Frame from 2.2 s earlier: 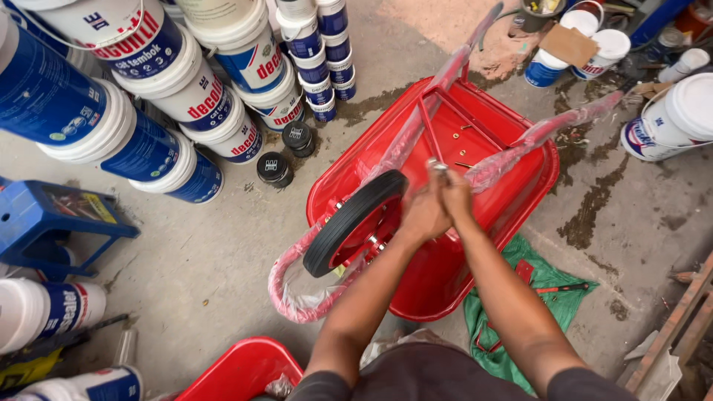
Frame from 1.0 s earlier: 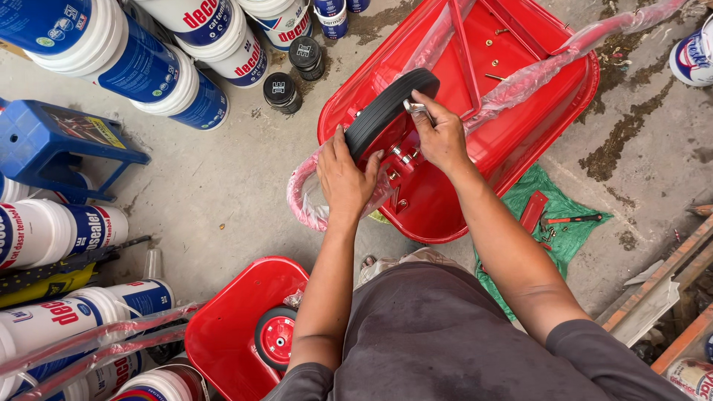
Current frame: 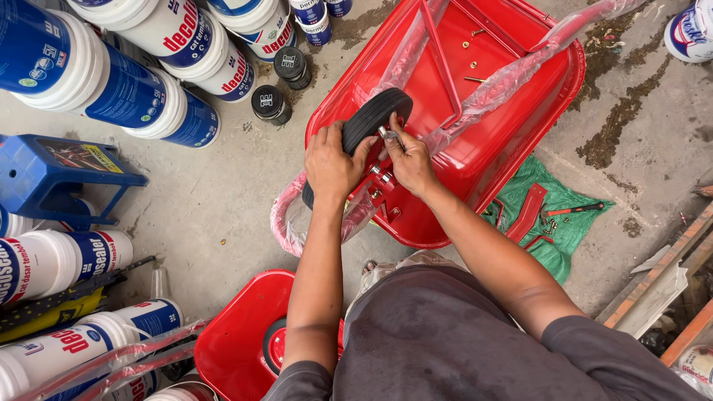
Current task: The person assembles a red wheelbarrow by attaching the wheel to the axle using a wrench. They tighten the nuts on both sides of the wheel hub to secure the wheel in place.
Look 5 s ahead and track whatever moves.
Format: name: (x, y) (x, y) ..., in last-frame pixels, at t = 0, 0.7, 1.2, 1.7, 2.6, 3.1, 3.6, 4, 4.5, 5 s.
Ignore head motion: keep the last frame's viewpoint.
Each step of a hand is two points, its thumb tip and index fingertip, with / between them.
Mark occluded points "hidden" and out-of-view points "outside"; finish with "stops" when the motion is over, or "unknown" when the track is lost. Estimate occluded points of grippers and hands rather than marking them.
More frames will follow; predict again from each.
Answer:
silver ring wrench: (398, 144) (372, 151) (333, 214) (419, 101) (414, 135) (393, 147) (392, 147) (383, 156) (372, 170) (367, 181)
left hand: (373, 140)/(343, 125) (349, 168)/(325, 146) (311, 219)/(302, 206) (352, 180)/(325, 158) (337, 185)/(316, 165) (330, 188)/(309, 170) (337, 180)/(314, 162) (338, 179)/(318, 160) (337, 178)/(318, 159) (335, 181)/(324, 157)
right hand: (389, 138)/(388, 116) (364, 143)/(359, 120) (317, 215)/(303, 207) (406, 100)/(405, 103) (395, 130)/(395, 115) (375, 141)/(376, 127) (374, 140)/(375, 124) (365, 149)/(365, 133) (351, 161)/(346, 144) (351, 173)/(343, 155)

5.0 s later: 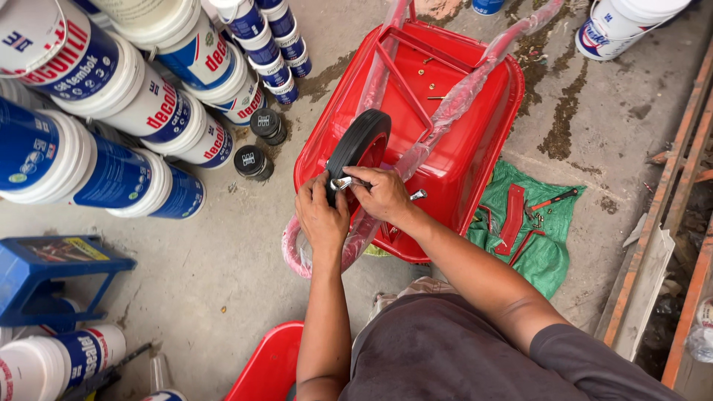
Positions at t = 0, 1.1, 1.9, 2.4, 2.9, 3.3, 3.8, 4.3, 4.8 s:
silver ring wrench: (370, 187) (427, 198) (687, 280) (704, 292) (628, 264) (654, 272) outside (694, 316) (696, 311)
black wheel with red hub: (359, 156) (354, 177) stops
left hand: (341, 193)/(328, 173) (401, 194)/(396, 181) (677, 277)/(672, 258) (684, 274)/(670, 272) (606, 232)/(602, 237) (643, 249)/(641, 251) (693, 284)/(692, 286) (686, 305)/(664, 297) (687, 299)/(668, 292)
right hand: (355, 183)/(345, 168) (407, 190)/(410, 173) (673, 275)/(666, 273) outside/(704, 284) (630, 270)/(623, 264) (646, 278)/(634, 262) outside (711, 327)/(701, 328) outside/(704, 328)

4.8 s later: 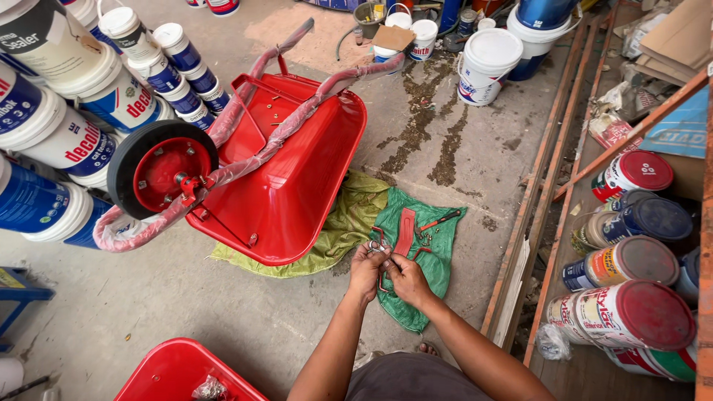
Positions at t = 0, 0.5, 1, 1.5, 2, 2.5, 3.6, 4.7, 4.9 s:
silver ring wrench: (385, 256) (397, 259) (412, 267) (398, 272) (385, 271) (395, 276) (386, 279) (387, 288) (377, 286)
left hand: (388, 250)/(377, 246) (399, 254)/(388, 252) (411, 261)/(400, 260) (395, 265)/(385, 264) (384, 264)/(373, 265) (393, 270)/(382, 270) (384, 269)/(373, 271) (379, 265)/(369, 269) (364, 261)/(353, 263)
right hand: (387, 261)/(381, 267) (400, 265)/(398, 275) (414, 268)/(414, 278) (398, 272)/(398, 281) (387, 274)/(389, 284) (397, 278)/(397, 288) (387, 280)/(383, 284) (399, 313)/(392, 307) (397, 312)/(391, 310)

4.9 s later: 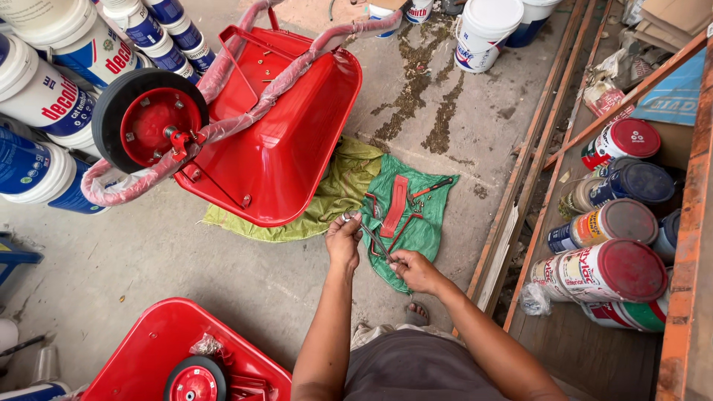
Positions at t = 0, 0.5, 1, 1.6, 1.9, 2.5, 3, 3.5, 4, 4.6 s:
silver ring wrench: (373, 239) (391, 230) (411, 228) (411, 223) (397, 227) (395, 224) (412, 217) (355, 241) (281, 232) (214, 170)
left hand: (360, 214)/(349, 217) (361, 226)/(353, 227) (380, 243)/(370, 240) (372, 226)/(371, 228) (377, 212)/(373, 219) (365, 212)/(364, 221) (371, 227)/(368, 232) (337, 227)/(337, 230) (248, 254)/(249, 256) (178, 190)/(186, 192)
right hand: (391, 265)/(386, 263) (418, 232)/(411, 228) (435, 218)/(429, 215) (429, 220)/(425, 217) (393, 234)/(390, 231) (382, 225)/(382, 230) (389, 228)/(396, 231) (351, 240)/(351, 247) (278, 232)/(287, 245) (215, 171)/(204, 166)

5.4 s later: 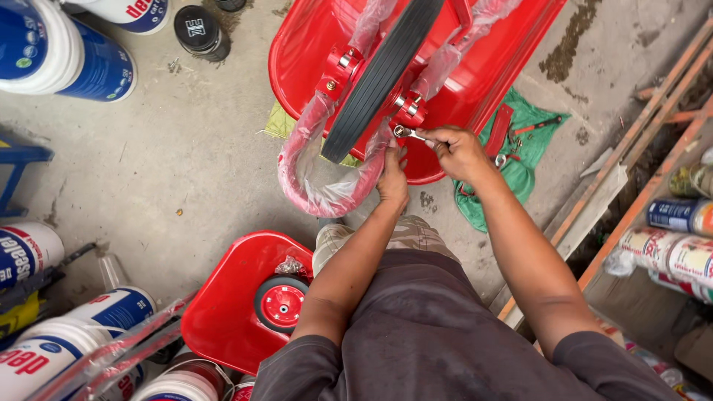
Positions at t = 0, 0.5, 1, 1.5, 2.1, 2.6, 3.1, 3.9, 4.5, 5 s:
silver ring wrench: (446, 146) (415, 152) (449, 134) (449, 135) (432, 153) (443, 176) (449, 133) (434, 154) (436, 155) (452, 129)
left hand: (393, 139)/(397, 139) (408, 137)/(404, 133) (386, 140)/(383, 140) (388, 139)/(383, 137) (392, 138)/(386, 139) stops
right hand: (425, 142)/(417, 138) (413, 154)/(408, 144) (423, 137)/(420, 135) (427, 138)/(423, 141) (421, 154)/(416, 148) (437, 159)/(429, 136) (440, 133)/(425, 127) (427, 152)/(417, 147) (432, 150)/(421, 137) (434, 130)/(423, 129)

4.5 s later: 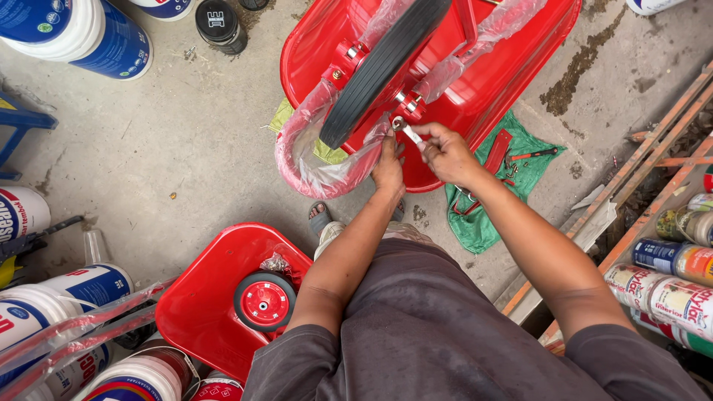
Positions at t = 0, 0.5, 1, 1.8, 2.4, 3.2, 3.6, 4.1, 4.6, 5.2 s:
silver ring wrench: (427, 148) (444, 125) (422, 150) (443, 139) (439, 140) (426, 170) (439, 127) (427, 162) (440, 134) (423, 167)
right hand: (423, 144)/(414, 130) (427, 125)/(417, 122) (418, 148)/(408, 139) (433, 136)/(421, 129) (427, 134)/(430, 139) (416, 151)/(417, 159) (426, 122)/(432, 134) (416, 145)/(416, 159) (427, 124)/(432, 139) (415, 148)/(413, 166)

